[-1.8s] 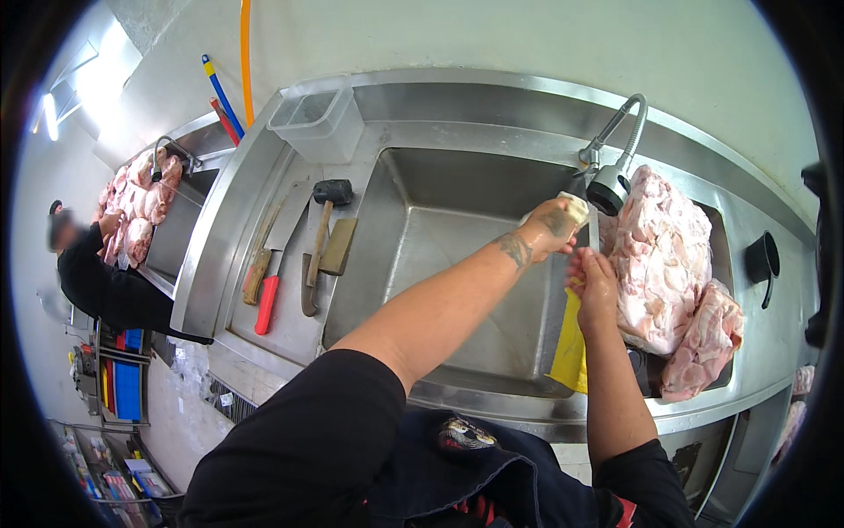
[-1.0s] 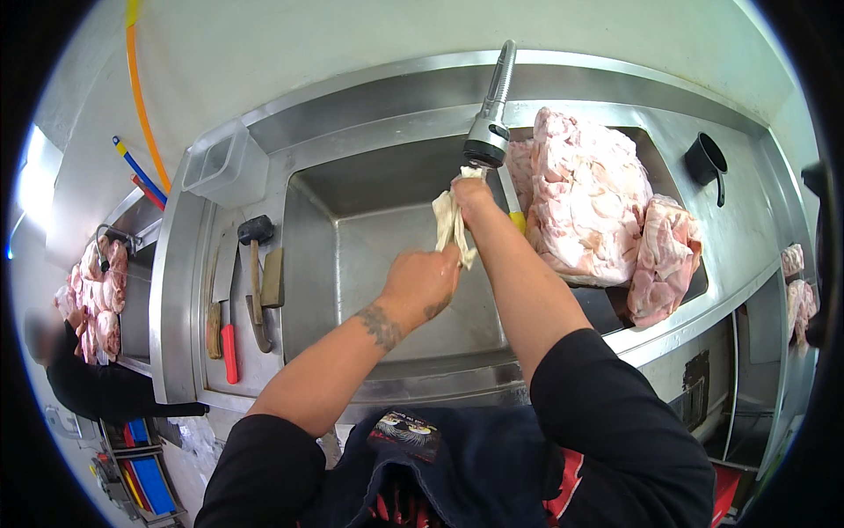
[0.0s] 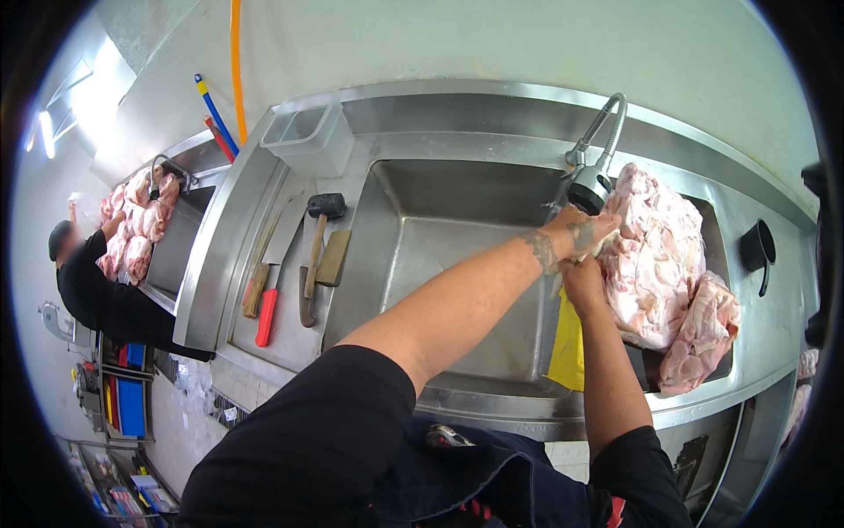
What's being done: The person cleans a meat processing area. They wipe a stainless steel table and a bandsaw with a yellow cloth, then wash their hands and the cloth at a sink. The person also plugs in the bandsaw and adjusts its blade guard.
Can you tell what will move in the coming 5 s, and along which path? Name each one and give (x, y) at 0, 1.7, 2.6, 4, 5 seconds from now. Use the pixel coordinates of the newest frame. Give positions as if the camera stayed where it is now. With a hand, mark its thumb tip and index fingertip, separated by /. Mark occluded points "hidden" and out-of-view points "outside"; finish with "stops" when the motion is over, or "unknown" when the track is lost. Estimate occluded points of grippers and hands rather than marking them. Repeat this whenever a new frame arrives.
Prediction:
beige cloth: (600, 244) hidden (266, 305) (233, 313) (233, 313)
yellow cloth: (567, 346) (567, 346) (567, 346) (574, 323) (498, 311)
left hand: (612, 221)/(597, 228) (483, 284)/(482, 279) (272, 333)/(253, 291) (589, 185)/(585, 203) (491, 334)/(495, 321)
right hand: (565, 255)/(571, 236) (493, 280)/(494, 271) (562, 187)/(555, 187) (568, 374)/(578, 363) (510, 288)/(514, 290)

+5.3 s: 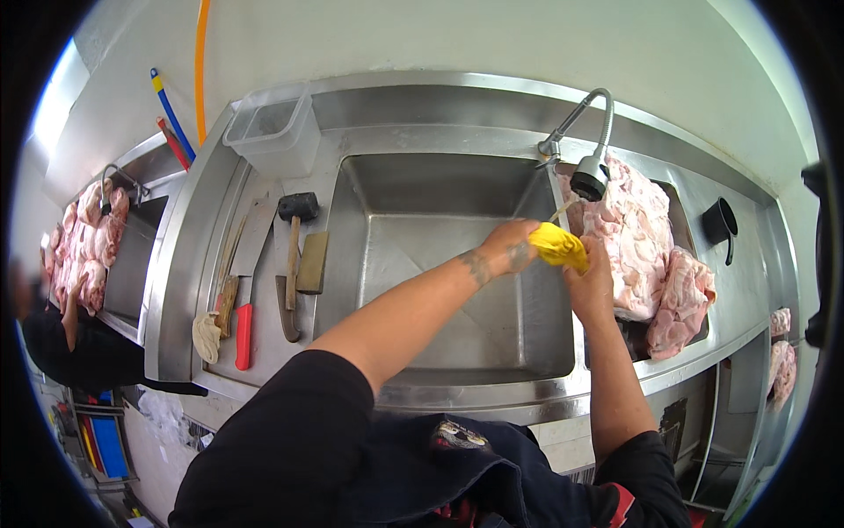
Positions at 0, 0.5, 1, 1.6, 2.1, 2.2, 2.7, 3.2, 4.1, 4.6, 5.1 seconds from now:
yellow cloth: (558, 246) (556, 219) (533, 207) (537, 255) (538, 288) (533, 303) (543, 273) (549, 223) (574, 210) (541, 236) (413, 303)
left hand: (537, 249)/(540, 238) (546, 231)/(554, 198) (539, 240)/(539, 231) (503, 273)/(508, 261) (384, 195)/(356, 164) (374, 189)/(341, 163) (499, 191)/(490, 176) (548, 245)/(564, 223) (567, 209)/(567, 192) (556, 255)/(554, 251) (483, 316)/(493, 302)
right hand: (568, 265)/(582, 241) (568, 222)/(568, 209) (549, 237)/(538, 200) (516, 276)/(516, 266) (538, 297)/(548, 283) (536, 306)/(545, 292) (541, 283)/(556, 265) (560, 233)/(570, 203) (551, 232)/(564, 218) (555, 246)/(550, 207) (485, 333)/(484, 324)

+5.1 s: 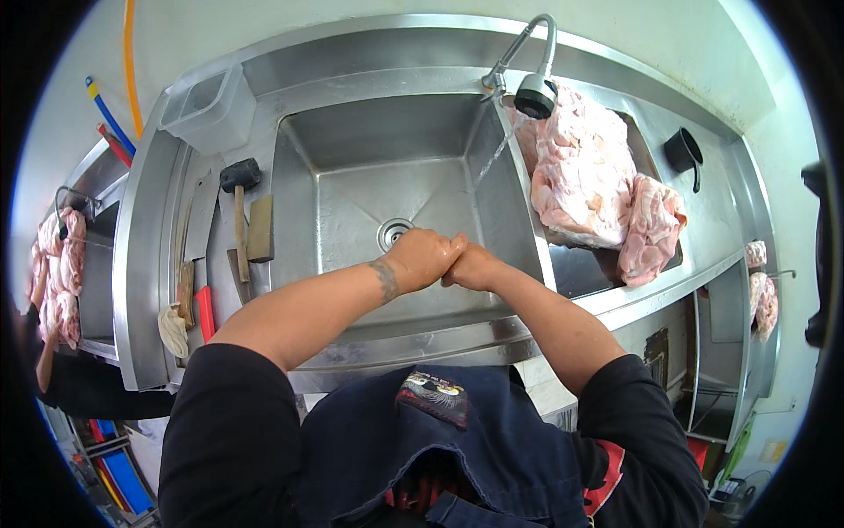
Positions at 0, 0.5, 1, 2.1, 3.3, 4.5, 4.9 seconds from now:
yellow cloth: (363, 254) (249, 340) outside outside outside outside outside
left hand: (443, 257)/(452, 242) (263, 356)/(244, 345) outside outside outside outside outside
right hand: (449, 275)/(446, 267) (481, 110)/(480, 118) (479, 63)/(476, 68) (272, 400)/(269, 395) (193, 420)/(196, 415) (143, 428)/(144, 424) (121, 470)/(121, 467)

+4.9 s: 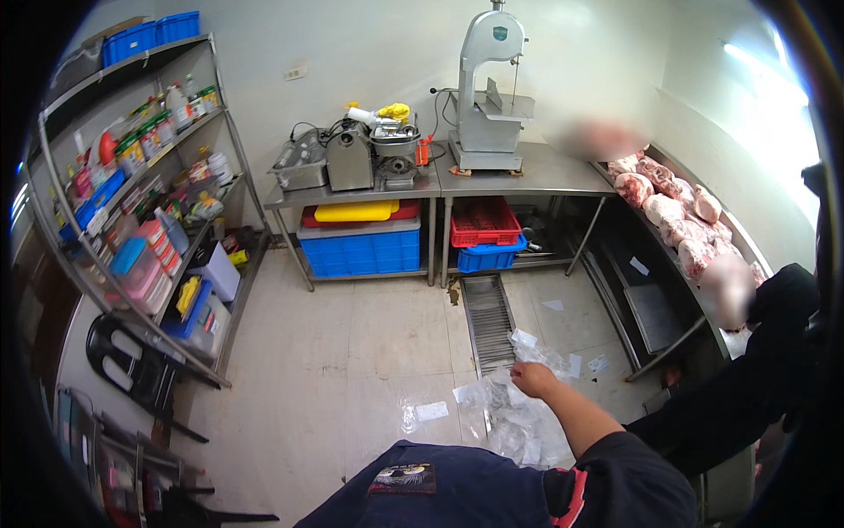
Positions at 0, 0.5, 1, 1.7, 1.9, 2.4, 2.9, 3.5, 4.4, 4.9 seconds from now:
yellow cloth: (319, 433) (308, 330) (311, 288) (401, 97) (430, 83) (469, 85) (470, 108) (457, 89) (503, 97) (504, 112)
left hand: outside (308, 326)/(307, 325) (316, 267)/(318, 270) (403, 83)/(404, 85) (433, 69)/(431, 70) (469, 73)/(468, 75) (474, 93)/(476, 96) (452, 78)/(455, 81) (443, 96)/(442, 84) (435, 103)/(437, 92)
right hand: (516, 380)/(518, 379) (549, 444)/(555, 446) (511, 183)/(514, 168) (503, 128)/(508, 121) (501, 128)/(505, 119) (495, 127)/(496, 117) (497, 126)/(494, 117) (495, 130)/(494, 115) (504, 100)/(503, 97) (506, 108)/(504, 108)

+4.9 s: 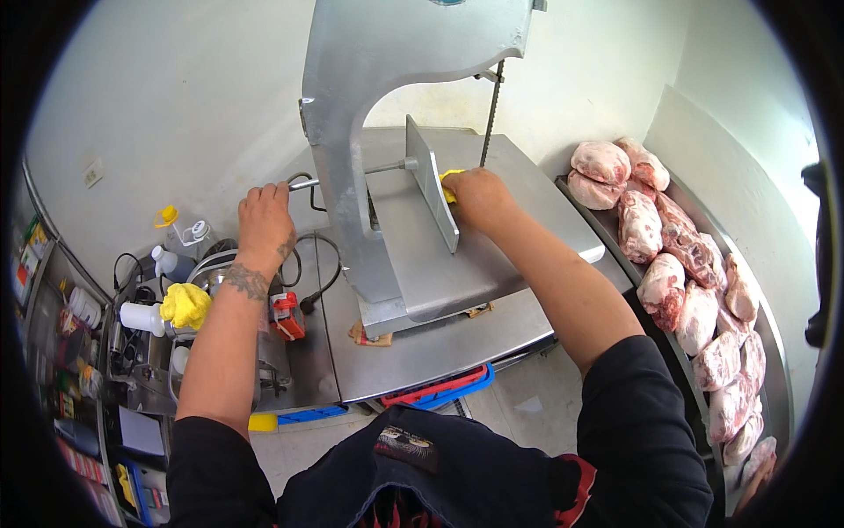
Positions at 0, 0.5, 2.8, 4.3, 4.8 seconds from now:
yellow cloth: (451, 185) (535, 332) (372, 358) stops
grey power cord with plug: (310, 302) (310, 302) (342, 329) (290, 245) (197, 90)
bandsaw guard plate with knobbed rod: (430, 182) (430, 182) (403, 200) stops
left hand: (281, 215)/(282, 184) (271, 193)/(271, 187) (143, 469)/(140, 465) (163, 456)/(159, 449) (144, 455)/(140, 449)
right hand: (459, 198)/(452, 194) (550, 321)/(537, 309) (353, 329)/(360, 323) (319, 258)/(332, 257) (206, 120)/(211, 100)

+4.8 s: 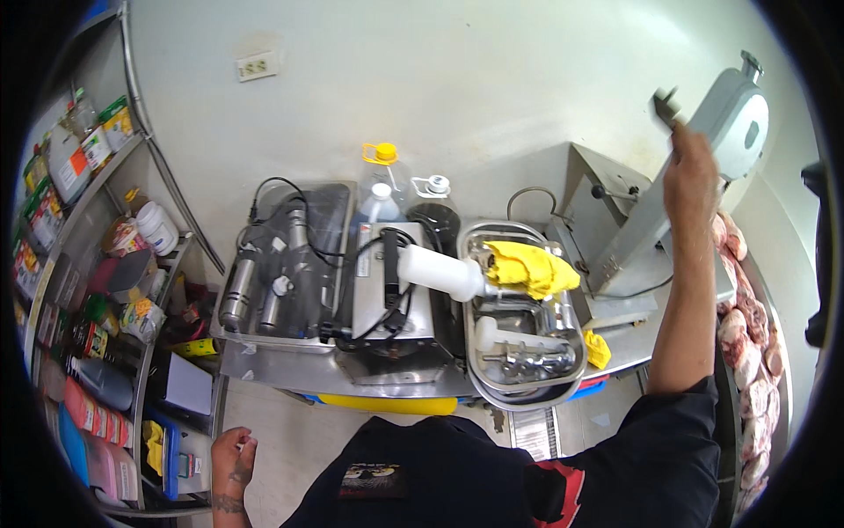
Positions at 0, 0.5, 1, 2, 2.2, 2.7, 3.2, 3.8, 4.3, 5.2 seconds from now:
grey power cord with plug: (667, 108) (494, 177) (251, 43) (273, 67) (274, 64) (267, 64) stops
left hand: (253, 445)/(246, 435) (271, 454)/(264, 447) outside (244, 503)/(241, 504) (250, 510)/(246, 511) (232, 478)/(230, 478) (272, 374)/(269, 371) (419, 465)/(423, 454) (556, 206)/(551, 174) (582, 177)/(568, 192)
right hand: (676, 141)/(672, 124) outside (258, 43)/(269, 41) (280, 68)/(288, 68) (281, 64)/(289, 64) (273, 72)/(279, 62) (279, 185)/(285, 181) (588, 470)/(590, 468) (677, 372)/(676, 377) (684, 264)/(684, 272)

